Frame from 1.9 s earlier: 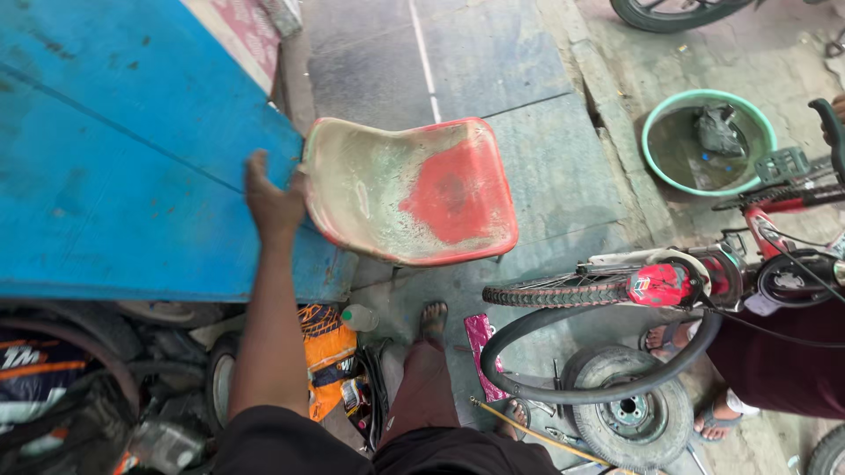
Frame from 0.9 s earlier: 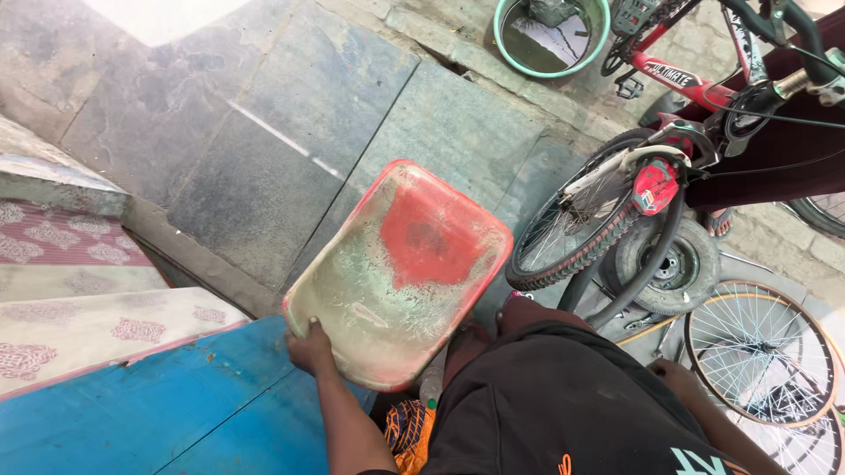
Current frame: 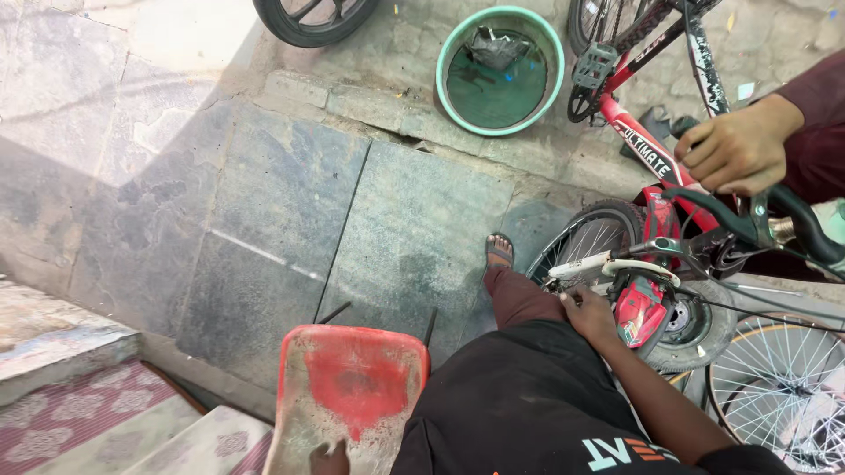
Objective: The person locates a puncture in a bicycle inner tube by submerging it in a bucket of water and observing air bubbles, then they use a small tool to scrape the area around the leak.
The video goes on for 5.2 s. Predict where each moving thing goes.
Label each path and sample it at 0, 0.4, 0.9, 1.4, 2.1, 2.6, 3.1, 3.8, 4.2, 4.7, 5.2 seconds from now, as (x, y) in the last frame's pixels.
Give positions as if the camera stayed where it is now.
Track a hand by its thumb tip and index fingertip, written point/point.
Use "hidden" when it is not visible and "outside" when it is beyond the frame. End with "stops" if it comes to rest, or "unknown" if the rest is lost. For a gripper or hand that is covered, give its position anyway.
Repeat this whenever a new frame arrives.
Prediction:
worn red plastic chair: (350, 402) (382, 321) hidden hidden hidden hidden hidden hidden (578, 367) stops
green plastic basin: (499, 71) (499, 71) (499, 71) (499, 71) (499, 71) (499, 71) (586, 185) (568, 200) (559, 214) (547, 238) (598, 298)
crumpled grey plastic bag: (496, 50) (496, 50) (496, 50) (496, 50) (601, 129) (562, 30) (570, 41) (570, 41) (570, 41) hidden hidden
left hand: (355, 418)/(341, 431) (396, 310)/(381, 320) (494, 164)/(481, 154) (580, 139)/(575, 120) (596, 122)/(589, 123) (552, 71)/(549, 35) (564, 125)/(556, 125) (573, 129)/(567, 126) (569, 145)/(562, 143) (572, 179)/(566, 177) (631, 241)/(631, 236)
right hand: (560, 303)/(568, 302) (598, 272)/(604, 275) (647, 299)/(643, 311) (540, 238)/(561, 249) (506, 280)/(513, 293) (568, 246)/(569, 258) (622, 239)/(614, 237) (606, 260)/(597, 260) (598, 275)/(586, 274) (576, 309)/(564, 306) (586, 374)/(572, 363)

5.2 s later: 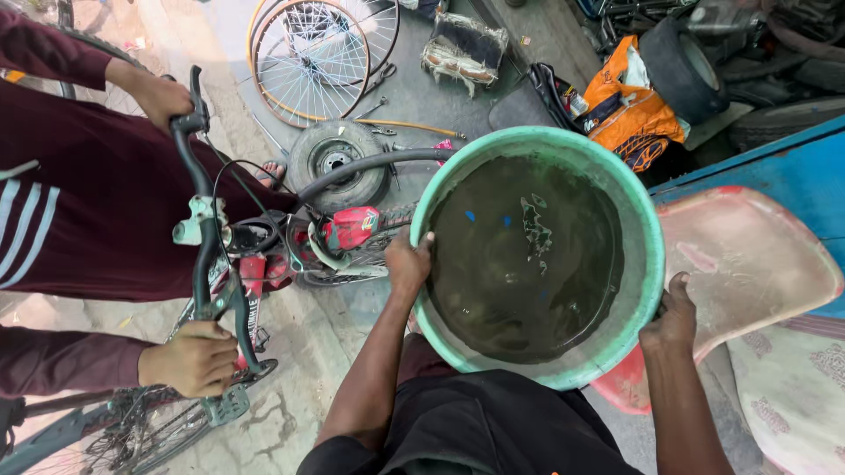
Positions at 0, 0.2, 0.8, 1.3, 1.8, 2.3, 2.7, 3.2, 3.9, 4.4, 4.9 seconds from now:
green plastic basin: (536, 257) (567, 240) (604, 189) (647, 175) (588, 134) (608, 310) outside (727, 463) (666, 398) (563, 342) (550, 313)
left hand: (430, 234)/(420, 231) (458, 209)/(446, 206) (472, 196)/(462, 194) (496, 175)/(478, 175) (458, 237)/(444, 237) (560, 439)/(557, 444) outside outside/(818, 469) (754, 427)/(771, 420) (616, 378)/(625, 375) (584, 356)/(589, 355)
right hand: (691, 274)/(657, 275) (732, 249)/(683, 262) (791, 199)/(740, 202) outside/(776, 165) outside/(760, 38) (755, 51)/(680, 111) (648, 302)/(629, 323) (648, 407)/(627, 378) (606, 332)/(593, 306) (538, 271)/(532, 257) (523, 241)/(517, 235)

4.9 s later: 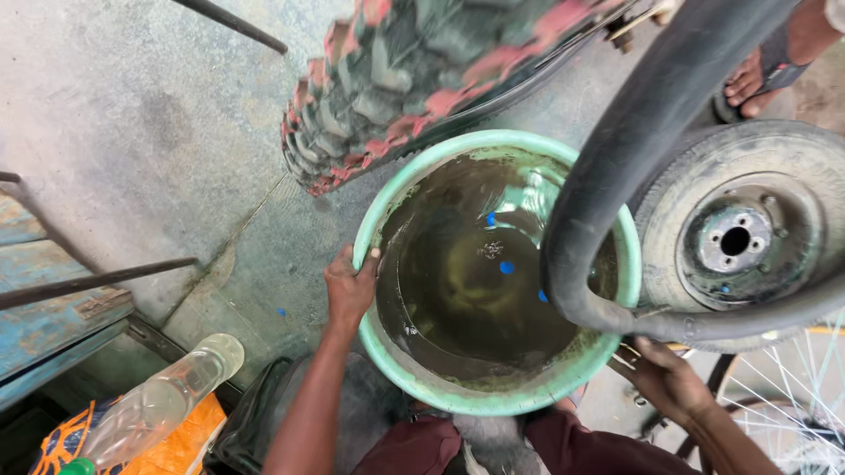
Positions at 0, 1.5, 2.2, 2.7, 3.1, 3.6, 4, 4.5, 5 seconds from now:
black bicycle inner tube: (614, 317) (484, 309) (491, 326) (494, 290) (491, 278) (487, 281) (496, 282) (485, 278) (519, 285)
left hand: (375, 249)/(365, 254) (331, 332)/(333, 277) (373, 278)/(369, 262) (411, 294)/(391, 263) (410, 284)/(391, 260) (403, 275)/(392, 263) (407, 277)/(396, 262) (419, 267)/(410, 253) (468, 265)/(464, 224)
right hand: (643, 336)/(617, 318) outside (635, 345)/(608, 303) (594, 285)/(607, 250) (580, 268)/(599, 248) (577, 261)/(591, 248) (590, 255)/(593, 246) (584, 267)/(586, 245) (642, 249)/(634, 225)

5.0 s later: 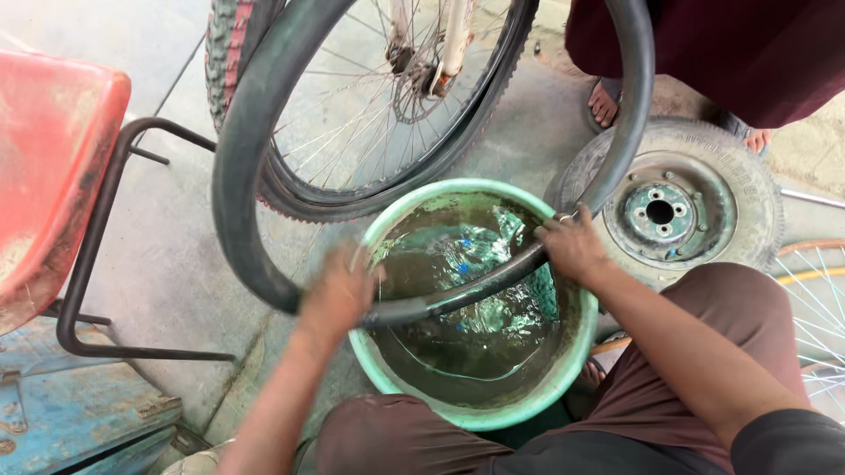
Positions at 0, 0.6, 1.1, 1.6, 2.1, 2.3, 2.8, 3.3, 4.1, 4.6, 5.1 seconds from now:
black bicycle inner tube: (449, 301) (450, 308) (456, 308) (452, 298) (454, 292) (452, 295) (451, 302) (452, 296) (455, 290) (468, 305) (470, 304)
left hand: (376, 275)/(363, 246) (359, 63)/(350, 31) (399, 280)/(359, 259) (393, 349)/(371, 332) (396, 334)/(376, 326) (397, 334)/(379, 329) (393, 330)/(378, 328) (393, 327)/(380, 326) (395, 325)/(384, 319) (423, 331)/(407, 322) (424, 331)/(408, 322)
right hand: (555, 253)/(541, 237) (500, 305)/(488, 279) (554, 208)/(541, 189) (528, 242)/(518, 216) (500, 261)/(502, 238) (500, 259)/(505, 241) (502, 259)/(505, 244) (500, 255)/(507, 242) (510, 264)/(507, 242) (525, 279)/(523, 244) (520, 285)/(519, 250)

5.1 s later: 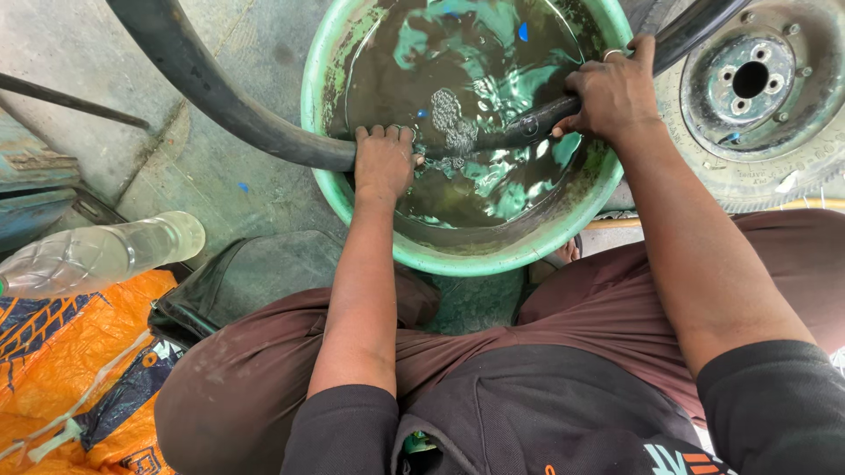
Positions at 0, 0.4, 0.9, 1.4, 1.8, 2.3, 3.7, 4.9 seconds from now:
black bicycle inner tube: (486, 141) (489, 135) (491, 119) (497, 114) (502, 107) (499, 110) (494, 149) (545, 186)
left hand: (421, 158)/(403, 142) (419, 159)/(402, 133) (426, 145)/(403, 124) (427, 144)/(406, 127) (426, 144)/(407, 125) (428, 143)/(407, 122) (443, 169)/(416, 150) (533, 276)/(493, 229)
right hand: (556, 136)/(574, 90) (563, 135)/(572, 94) (568, 125)/(580, 85) (560, 118)/(576, 76) (560, 113)/(572, 75) (557, 109)/(571, 72) (592, 105)/(610, 77) (604, 75)/(578, 95)

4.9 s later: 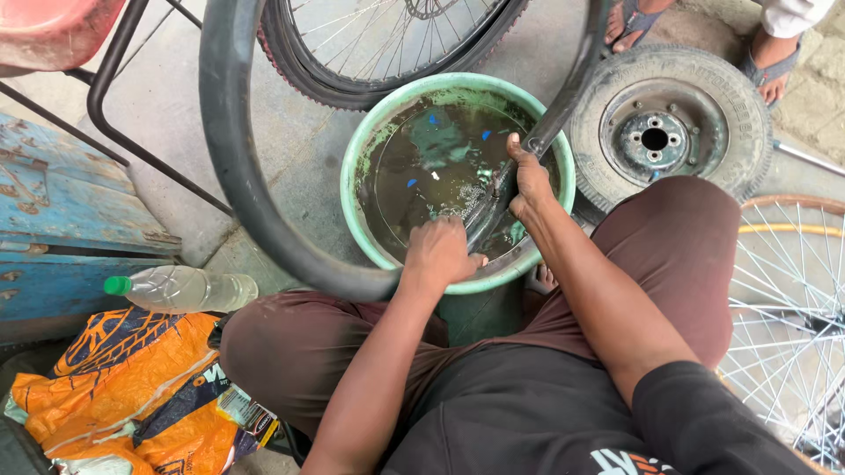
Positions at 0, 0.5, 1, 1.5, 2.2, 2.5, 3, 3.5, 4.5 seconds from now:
black bicycle inner tube: (488, 208) (483, 182) (471, 181) (473, 176) (474, 176) (475, 176) stops
left hand: (484, 266)/(452, 237) (505, 215)/(472, 191) (496, 194)/(469, 199) (498, 204)/(470, 201) (493, 209)/(473, 201) (491, 208)/(473, 201) (492, 210)/(473, 202) (491, 189)/(472, 207) (462, 171)/(466, 207)
right hand: (513, 138)/(507, 156) (508, 115)/(485, 121) (496, 119)/(472, 124) (498, 120)/(476, 123) (498, 120)/(477, 124) (499, 120)/(477, 125) (501, 120)/(479, 125) (501, 120)/(480, 127) (497, 122)/(485, 131)

